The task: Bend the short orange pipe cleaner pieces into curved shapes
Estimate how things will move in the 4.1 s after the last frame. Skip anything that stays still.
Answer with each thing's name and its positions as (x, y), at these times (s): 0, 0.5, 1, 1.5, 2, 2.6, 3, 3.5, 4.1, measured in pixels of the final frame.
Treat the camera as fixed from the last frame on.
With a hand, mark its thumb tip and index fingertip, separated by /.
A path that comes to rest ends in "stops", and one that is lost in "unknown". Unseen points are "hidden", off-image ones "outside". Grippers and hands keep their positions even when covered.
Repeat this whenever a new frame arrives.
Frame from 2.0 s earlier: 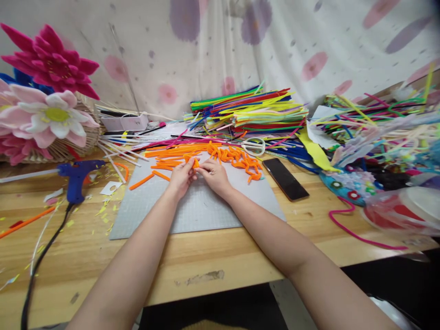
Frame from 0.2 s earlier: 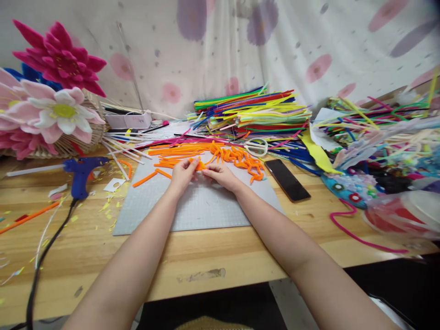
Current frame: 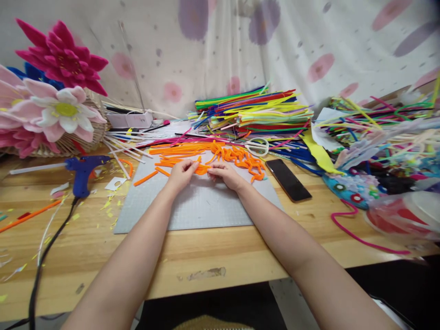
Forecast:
left hand: (200, 164)/(196, 172) (200, 165)/(191, 171) (199, 161)/(193, 170) (205, 159)/(200, 167) (192, 152)/(191, 162) (206, 162)/(206, 167) (205, 161)/(206, 163) (203, 159)/(208, 161) (199, 165)/(196, 168)
right hand: (208, 171)/(210, 176) (206, 170)/(207, 177) (209, 164)/(210, 172) (203, 159)/(209, 158) (205, 160)/(204, 170) (199, 174)/(200, 181) (197, 173)/(197, 180) (197, 173)/(198, 181) (200, 169)/(198, 174)

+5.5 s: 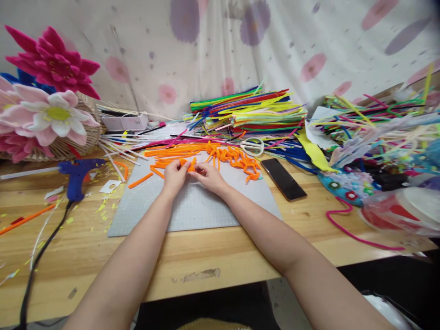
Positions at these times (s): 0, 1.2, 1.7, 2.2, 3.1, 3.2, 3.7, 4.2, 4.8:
twisted orange pipe cleaner piece: (190, 166) (192, 167) (193, 166) (191, 168) (218, 156) (218, 156) (214, 154) (212, 155) (221, 146)
left hand: (190, 163)/(186, 170) (192, 162)/(188, 164) (164, 150)/(167, 155) (186, 157)/(189, 160) (191, 163)/(191, 157) (201, 159)/(200, 155) (211, 156)/(208, 158) (214, 158)/(210, 161) (212, 165)/(211, 156)
right hand: (191, 173)/(191, 173) (189, 176)/(192, 184) (190, 174)/(191, 180) (189, 176)/(193, 183) (222, 157)/(220, 162) (220, 158)/(219, 163) (217, 157)/(215, 161) (210, 164)/(207, 167) (223, 154)/(221, 158)

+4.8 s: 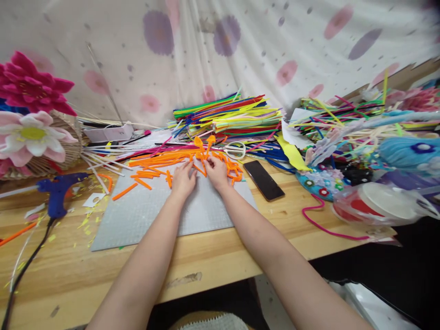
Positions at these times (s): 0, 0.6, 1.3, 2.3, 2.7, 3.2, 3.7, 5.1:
twisted orange pipe cleaner piece: (203, 154) (197, 158) (196, 163) (202, 166) (203, 164) (201, 165) hidden hidden
left hand: (196, 172)/(195, 163) (192, 181)/(202, 167) (183, 173)/(186, 173) (165, 182)/(165, 182) (164, 183)/(164, 171) (161, 182)/(162, 171) (172, 184)/(170, 176) (154, 178)/(153, 163)
right hand: (205, 161)/(204, 165) (200, 166)/(199, 170) (200, 172)/(200, 174) (206, 175)/(206, 172) (212, 171)/(212, 163) (209, 172)/(204, 165) (190, 183)/(190, 179) (176, 166)/(170, 164)

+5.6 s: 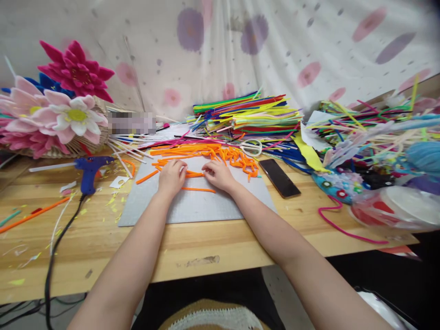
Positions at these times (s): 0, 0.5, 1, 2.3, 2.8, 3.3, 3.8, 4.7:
long orange pipe cleaner: hidden hidden hidden (195, 137) (197, 144) (200, 147) (199, 148) (205, 172)
left hand: (185, 167)/(187, 167) (164, 161)/(167, 155) (159, 164)/(162, 156) (174, 160)/(178, 157) (193, 167)/(194, 167) (202, 172)/(203, 167) (203, 175)/(203, 176) (206, 180)/(207, 181)
right hand: (205, 172)/(202, 171) (198, 177)/(198, 177) (199, 142)/(196, 142) (214, 130)/(210, 128) (203, 158)/(202, 158) (201, 164)/(201, 165) (201, 165)/(202, 168) (211, 157)/(206, 157)

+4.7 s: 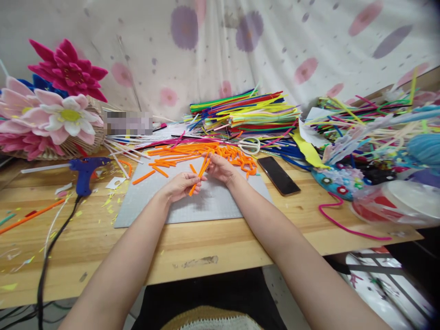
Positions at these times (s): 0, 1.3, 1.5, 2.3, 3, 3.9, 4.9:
long orange pipe cleaner: (202, 171) (190, 156) (181, 162) (174, 164) (174, 164) (183, 171) (187, 173)
left hand: (203, 179)/(204, 180) (163, 151)/(185, 157) (181, 158)/(181, 165) (179, 159)/(180, 159) (182, 160)/(180, 156) (193, 166)/(191, 171) (189, 164)/(190, 165)
right hand: (208, 155)/(204, 156) (211, 150)/(209, 151) (198, 161)/(197, 162) (196, 167)/(197, 167) (198, 168)/(200, 168) (196, 162)/(201, 157) (201, 163)/(201, 156)

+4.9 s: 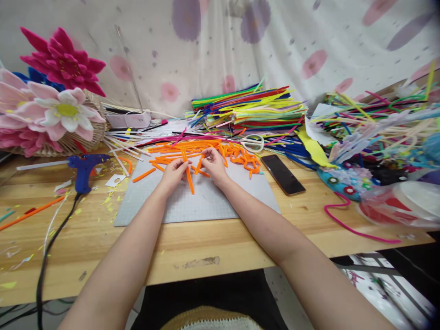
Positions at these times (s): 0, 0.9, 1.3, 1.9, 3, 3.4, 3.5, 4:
long orange pipe cleaner: (188, 171) (189, 171) (189, 171) (178, 165) (168, 168) (169, 168) (170, 165) (175, 157)
short orange pipe cleaner piece: (199, 165) (195, 163) (194, 165) (188, 177) hidden hidden hidden hidden
left hand: (190, 162)/(192, 163) (189, 163)/(189, 161) (189, 161)/(188, 162) (172, 155)/(169, 157) (143, 153)/(146, 155) (144, 152)/(146, 154) (145, 151)/(148, 153) (182, 156)/(185, 161)
right hand: (203, 161)/(203, 154) (200, 160)/(199, 153) (197, 164)/(192, 156) (191, 175)/(183, 164) (186, 176)/(187, 181) (187, 176)/(188, 181) (189, 175)/(191, 179) (191, 172)/(192, 177)

